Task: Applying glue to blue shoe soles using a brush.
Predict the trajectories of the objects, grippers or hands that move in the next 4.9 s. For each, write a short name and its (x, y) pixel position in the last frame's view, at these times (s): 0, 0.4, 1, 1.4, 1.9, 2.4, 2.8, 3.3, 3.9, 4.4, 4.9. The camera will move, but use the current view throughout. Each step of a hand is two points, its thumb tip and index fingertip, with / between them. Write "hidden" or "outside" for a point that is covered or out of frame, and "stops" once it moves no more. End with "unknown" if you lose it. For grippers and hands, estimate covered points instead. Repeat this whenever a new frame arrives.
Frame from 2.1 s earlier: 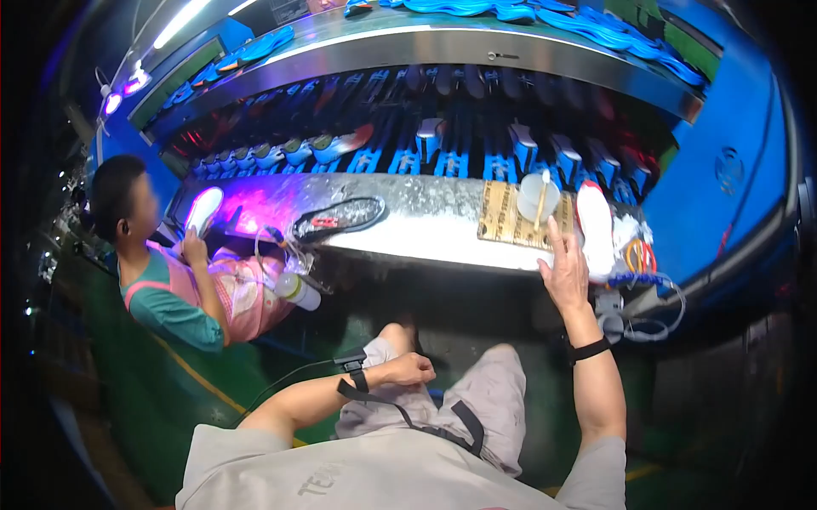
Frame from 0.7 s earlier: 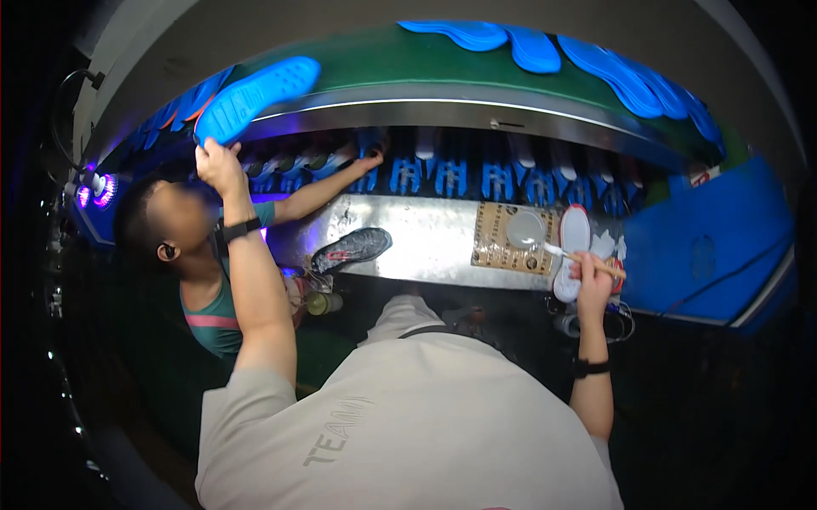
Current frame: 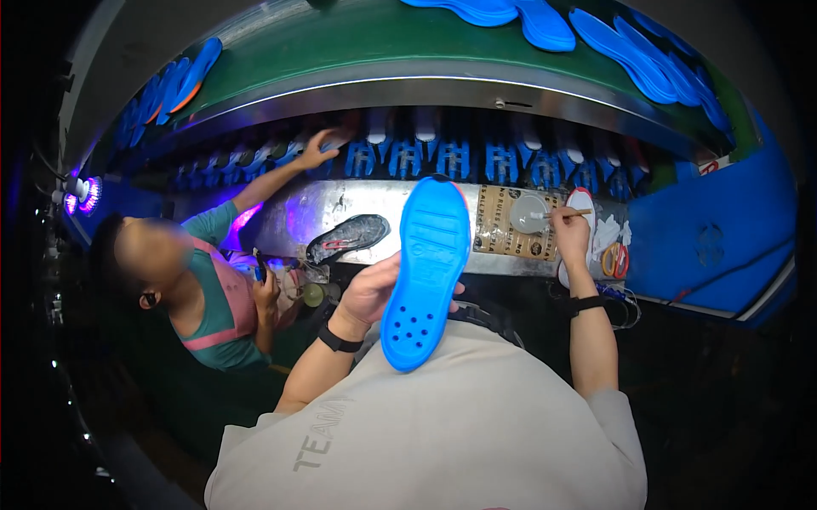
wooden brush with white tip: (567, 213) (565, 207) (533, 204) (541, 191) (539, 223) (542, 242) (549, 230) (497, 246) (552, 221) (542, 219) (539, 225)
blue shoe sole with orange edge: (425, 273) (428, 234) (442, 236) (447, 237) (446, 229) (439, 217) (422, 212) (439, 216) (420, 208) (409, 219) (391, 207)
left hand: (401, 257)/(441, 243) (413, 242)/(424, 205) (429, 243)/(443, 206) (434, 243)/(454, 208) (432, 239)/(443, 195) (426, 222)/(437, 188) (406, 211)/(445, 196) (424, 215)/(439, 189) (395, 205)/(447, 195) (387, 217)/(433, 205) (348, 219)/(414, 194)
right hand: (553, 211)/(553, 213) (559, 204)/(555, 200) (519, 205)/(516, 196) (529, 192)/(526, 181) (524, 227)/(519, 219) (530, 246)/(526, 237) (549, 237)/(537, 219) (491, 247)/(482, 225) (574, 218)/(547, 210) (568, 212)/(538, 212) (567, 214)/(536, 214)

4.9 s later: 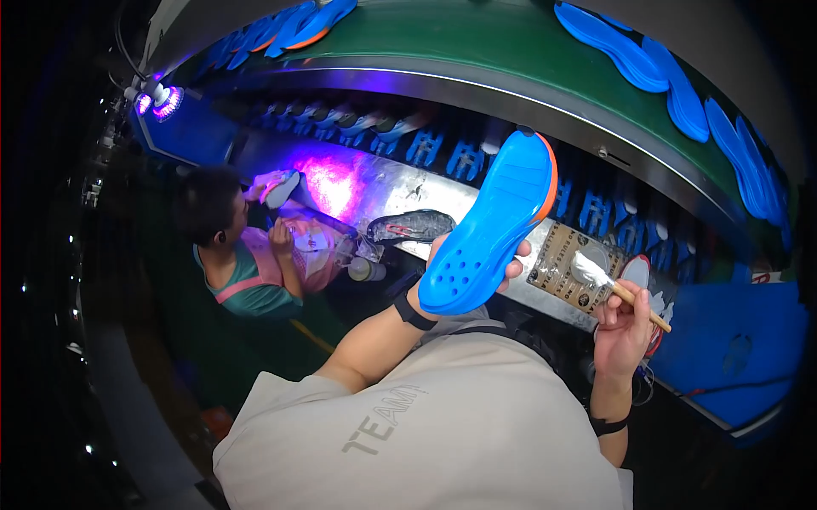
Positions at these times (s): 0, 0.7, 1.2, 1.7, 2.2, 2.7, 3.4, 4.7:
wooden brush with white tip: (623, 295) (634, 301) (632, 292) (631, 293) (622, 294) (619, 296) (618, 292) (603, 277)
blue shoe sole with orange edge: (492, 223) (480, 259) (542, 48) stops
blue shoe sole with orange edge: (320, 22) (320, 22) (320, 22) (340, 38) (368, 62) (370, 64) (507, 235) (527, 245)
left hand: (455, 223)/(523, 221) (462, 254)/(501, 265) (483, 84)/(510, 93) (291, 41)/(294, 46) (331, 92)/(368, 93) (330, 78)/(383, 65) (469, 255)/(515, 241) (505, 283)/(525, 233)
right hand: (647, 292)/(621, 281) (655, 301)/(633, 289) (653, 294)/(632, 282) (641, 290)/(630, 285) (623, 290)/(618, 280) (623, 290)/(615, 281) (614, 283)/(609, 282) (597, 270)/(592, 259)

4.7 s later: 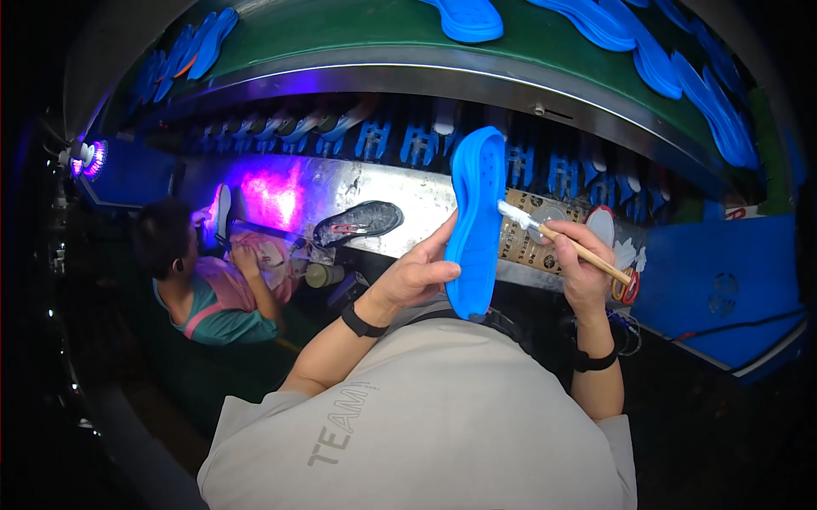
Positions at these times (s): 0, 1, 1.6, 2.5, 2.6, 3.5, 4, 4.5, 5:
wooden brush with white tip: (564, 242) (570, 253) (549, 299) (545, 305) (548, 298) (479, 306) (493, 296) (515, 280) (511, 260)
blue shoe sole with orange edge: (476, 223) (483, 234) (467, 217) (448, 209) (447, 209) (431, 216) stops
left hand: (458, 268)/(474, 210) (460, 280)/(478, 216) (456, 267)/(462, 196) (442, 276)/(446, 194) (440, 277)/(444, 195) (418, 258)/(441, 203) (423, 262)/(439, 201) (419, 260)/(437, 204) (432, 260)/(443, 202)
right hand: (556, 236)/(549, 225) (561, 244)/(556, 234) (538, 291)/(531, 285) (536, 296)/(526, 292) (544, 288)/(532, 283) (473, 304)/(462, 284) (485, 298)/(474, 277) (515, 293)/(505, 268) (502, 259)/(494, 237)

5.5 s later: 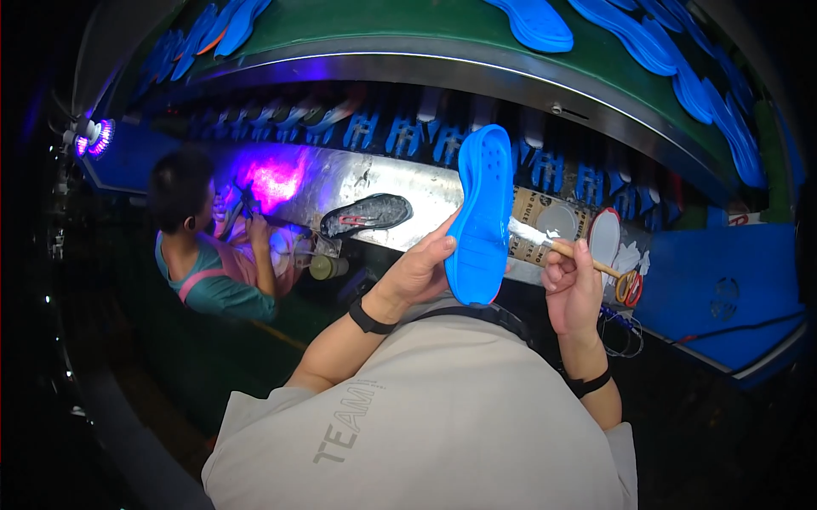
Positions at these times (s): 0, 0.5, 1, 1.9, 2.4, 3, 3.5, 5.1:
wooden brush with white tip: (566, 250) (575, 249) (582, 249) (497, 283) (511, 296) (523, 291) (512, 285) (501, 262)
blue shoe sole with orange edge: (480, 215) (458, 219) hidden hidden hidden hidden hidden hidden
left hand: (453, 237)/(486, 204) (415, 232)/(478, 219) outside (516, 248)/(507, 261) (528, 278)/(523, 271) (538, 273)/(532, 269) (523, 251)/(528, 265) (515, 247)/(518, 243)
right hand: (585, 241)/(554, 239) (596, 242)/(572, 244) (610, 261)/(598, 258) (567, 274)/(559, 269) (550, 256)/(557, 244) (572, 248)/(579, 246) (597, 244)/(596, 241) (547, 228)/(547, 224)

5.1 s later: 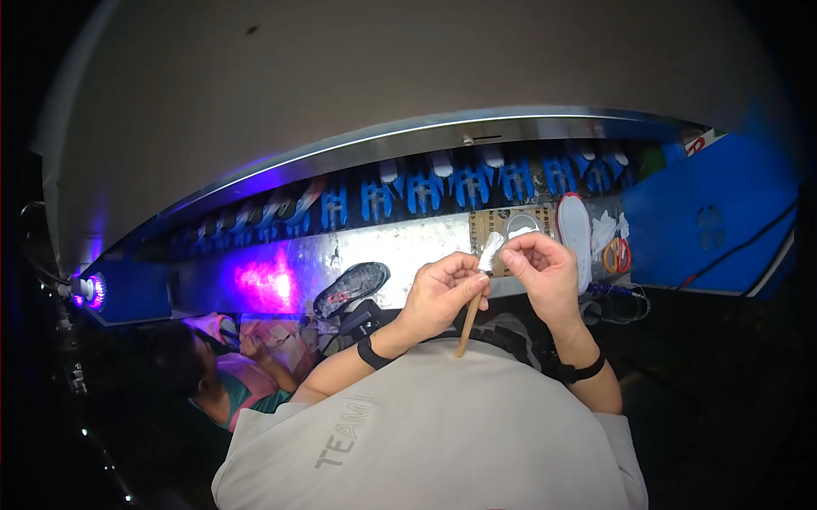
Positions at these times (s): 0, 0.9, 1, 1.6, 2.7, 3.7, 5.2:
wooden brush with white tip: (476, 295) (504, 335) (503, 335) (490, 344) (456, 360) (468, 364) (464, 347)
left hand: (482, 279)/(485, 273) (505, 322)/(513, 315) (504, 322)/(513, 315) (494, 334)/(493, 322) (458, 354)/(467, 344) (476, 365)/(473, 345) (469, 351)/(470, 335)
right hand: (502, 253)/(502, 248) (520, 293)/(522, 285) (519, 294)/(520, 285) (494, 325)/(504, 319) (469, 341)/(475, 341) (473, 341)/(484, 334) (462, 341)/(487, 350)

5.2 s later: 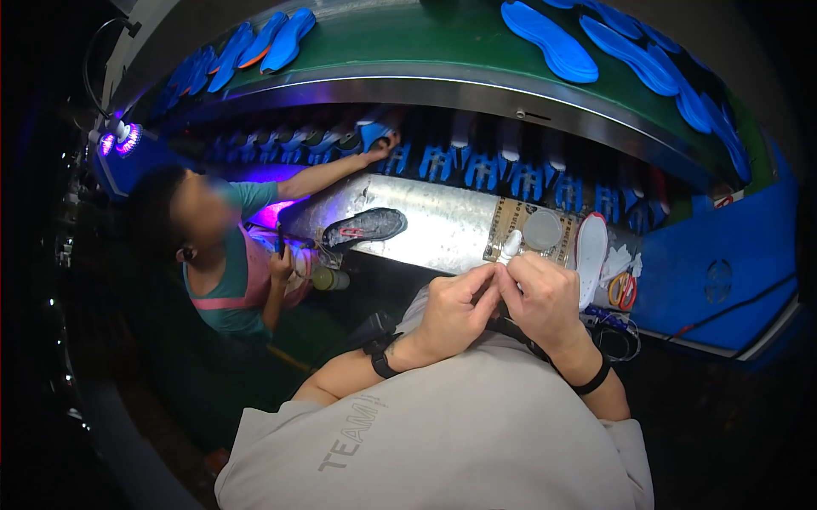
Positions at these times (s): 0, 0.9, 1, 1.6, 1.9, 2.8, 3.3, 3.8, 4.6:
wooden brush with white tip: (498, 277) (499, 273) (502, 273) (488, 282) (483, 284) (460, 262) (461, 216) (559, 195) (572, 238)
blue shoe sole with orange edge: (288, 41) (288, 41) (288, 41) (288, 41) (288, 41) (288, 41) (288, 41) (293, 85) (311, 178)
left hand: (499, 283)/(505, 270) (507, 280)/(491, 283) (509, 281)/(492, 284) (485, 294)/(488, 282) (480, 294)/(483, 282) (457, 256)/(483, 264) (464, 201)/(478, 203) (276, 70)/(270, 75) (262, 108)/(271, 103)
right hand: (499, 269)/(518, 284) (505, 273)/(524, 283) (504, 271)/(524, 280) (491, 281)/(515, 292) (486, 284)/(507, 294) (568, 275)/(582, 270) (470, 264)/(466, 229) (570, 199)/(560, 190) (568, 233)/(566, 229)

